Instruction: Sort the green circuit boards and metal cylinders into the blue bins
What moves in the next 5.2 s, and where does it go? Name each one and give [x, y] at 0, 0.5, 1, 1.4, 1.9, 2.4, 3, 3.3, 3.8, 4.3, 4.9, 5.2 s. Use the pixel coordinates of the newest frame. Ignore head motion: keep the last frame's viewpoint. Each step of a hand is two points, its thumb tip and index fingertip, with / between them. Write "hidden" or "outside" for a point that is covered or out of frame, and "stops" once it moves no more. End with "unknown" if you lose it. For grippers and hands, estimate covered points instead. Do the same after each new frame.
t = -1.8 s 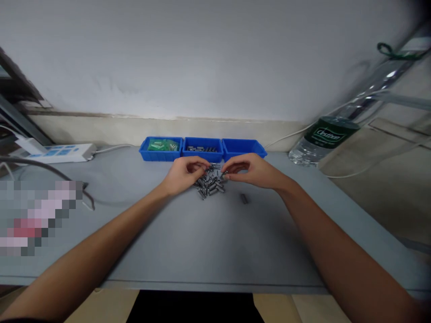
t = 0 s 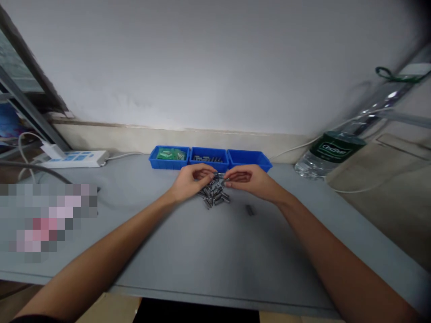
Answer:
metal cylinder: [250, 210] [250, 210] [246, 202] [241, 191] [224, 176] [214, 171] hidden hidden hidden hidden hidden hidden
metal cylinder: hidden hidden hidden hidden hidden hidden [224, 192] [225, 189] [219, 176] hidden hidden hidden
left hand: [213, 176]/[216, 173] [215, 171]/[213, 168] [211, 170]/[212, 160] [212, 174]/[216, 171] [215, 176]/[217, 173] [214, 172]/[210, 167] [209, 173]/[213, 172] [208, 177]/[213, 175] [218, 178]/[216, 174] [207, 167]/[208, 161] [206, 182]/[214, 182] [207, 182]/[214, 182]
right hand: [226, 187]/[223, 181] [228, 190]/[234, 181] [248, 207]/[236, 200] [241, 200]/[233, 192] [229, 184]/[227, 177] [221, 181]/[222, 177] [227, 199]/[222, 195] [228, 196]/[221, 191] [220, 181]/[222, 175] [232, 202]/[226, 196] [232, 205]/[230, 199] [231, 206]/[227, 198]

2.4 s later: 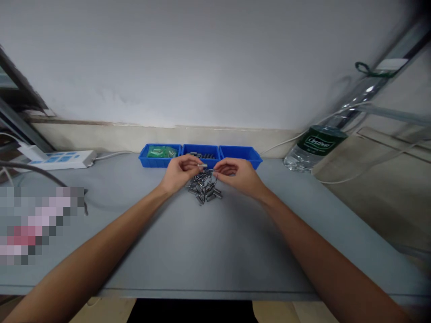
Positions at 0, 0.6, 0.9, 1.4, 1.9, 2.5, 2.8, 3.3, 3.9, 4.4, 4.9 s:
metal cylinder: hidden [215, 188] [217, 185] [210, 172] hidden hidden hidden hidden hidden hidden hidden
metal cylinder: hidden hidden hidden hidden hidden hidden [216, 191] [209, 172] hidden hidden hidden
metal cylinder: hidden hidden hidden hidden hidden hidden hidden hidden [210, 194] [211, 193] [211, 172]
left hand: [205, 168]/[201, 164] [200, 169]/[204, 168] [199, 173]/[204, 171] [209, 174]/[207, 170] [198, 163]/[199, 158] [198, 179]/[206, 178] [198, 178]/[206, 178] [209, 174]/[207, 171] [194, 161]/[197, 154] [198, 169]/[203, 168] [204, 172]/[206, 169]
right hand: [212, 176]/[213, 173] [218, 194]/[214, 190] [220, 192]/[213, 187] [211, 176]/[213, 171] [224, 197]/[218, 192] [224, 200]/[222, 194] [223, 201]/[219, 194] [211, 177]/[211, 170] [218, 196]/[209, 195] [218, 197]/[210, 197] [214, 178]/[210, 173]

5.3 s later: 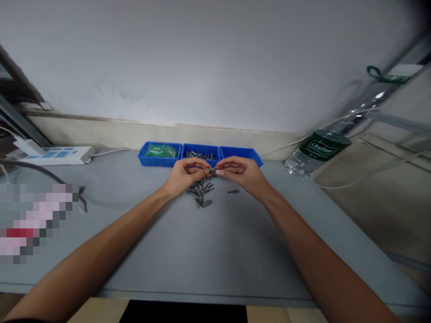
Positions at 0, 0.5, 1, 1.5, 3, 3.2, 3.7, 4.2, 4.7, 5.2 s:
thin metal pin: [233, 191] [233, 191] [211, 169] hidden hidden hidden hidden hidden hidden hidden
metal cylinder: hidden hidden hidden hidden [204, 175] [209, 157] hidden hidden hidden hidden
left hand: [210, 171]/[208, 167] [197, 164]/[199, 162] [194, 169]/[199, 166] [193, 172]/[199, 171] [202, 177]/[200, 176] [197, 183]/[200, 184] [194, 190]/[200, 190] [197, 190]/[199, 188] [196, 187]/[201, 188] [199, 180]/[199, 177]
right hand: [216, 174]/[217, 167] [239, 201]/[233, 192] [218, 173]/[214, 171] [230, 181]/[222, 175] [205, 176]/[204, 172] [209, 167]/[209, 157] [217, 167]/[216, 159] [213, 170]/[212, 163] [213, 171]/[211, 165] [205, 179]/[205, 175]

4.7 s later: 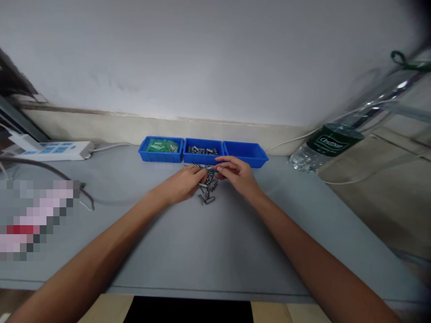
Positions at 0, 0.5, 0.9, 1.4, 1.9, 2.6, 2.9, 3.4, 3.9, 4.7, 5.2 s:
metal cylinder: hidden hidden hidden [202, 198] [201, 174] [207, 175] [211, 170] hidden hidden hidden hidden
metal cylinder: [210, 200] [210, 200] [210, 200] [210, 200] [210, 200] [210, 200] [210, 200] [209, 195] [208, 190] [213, 174] hidden
left hand: [199, 183]/[204, 184] [203, 176]/[202, 173] [205, 183]/[205, 181] [200, 200]/[204, 203] [200, 176]/[201, 175] [206, 178]/[202, 175] [206, 187]/[203, 185] [208, 197]/[213, 199] [205, 193]/[214, 193] [202, 179]/[202, 175] [190, 188]/[197, 186]
right hand: [216, 167]/[215, 160] [209, 176]/[208, 171] [210, 171]/[211, 171] [216, 164]/[214, 156] [214, 167]/[212, 164] [207, 178]/[205, 172] [211, 172]/[210, 168] [218, 167]/[215, 156] [216, 170]/[214, 161] [210, 175]/[210, 172] [215, 168]/[214, 163]

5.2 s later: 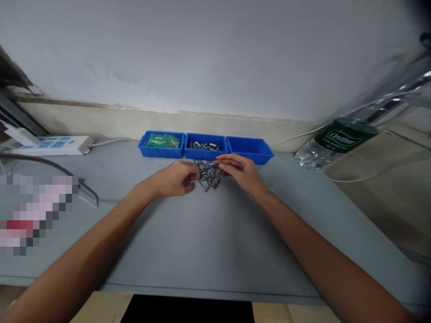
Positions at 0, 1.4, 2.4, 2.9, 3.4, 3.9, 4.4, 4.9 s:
thin metal pin: hidden hidden [203, 163] [210, 166] [213, 164] hidden hidden hidden
left hand: [191, 184]/[198, 183] [197, 172]/[205, 169] [204, 163]/[202, 165] [210, 167]/[203, 163] [208, 168]/[205, 166] [191, 174]/[202, 174] [186, 174]/[197, 172] [192, 166]/[201, 164]
right hand: [218, 164]/[216, 159] [224, 158]/[221, 153] [220, 161]/[219, 157] [214, 172]/[213, 164] [219, 163]/[215, 163] [238, 153]/[238, 143] [233, 156]/[232, 149] [229, 157]/[228, 153]

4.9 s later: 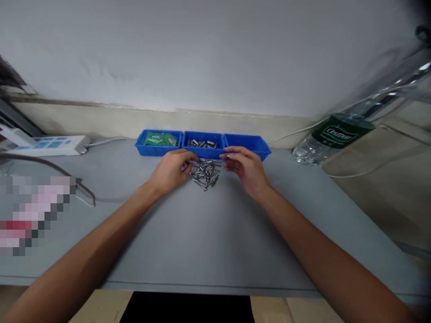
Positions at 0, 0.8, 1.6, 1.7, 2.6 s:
thin metal pin: [196, 162] [206, 161] hidden hidden hidden
left hand: [190, 164]/[199, 162] [201, 162]/[205, 158] [185, 173]/[193, 175] [185, 173]/[193, 174] [204, 168]/[207, 157]
right hand: [226, 155]/[225, 150] [214, 162]/[211, 160] [231, 153]/[230, 144] [230, 153]/[229, 145] [208, 173]/[206, 166]

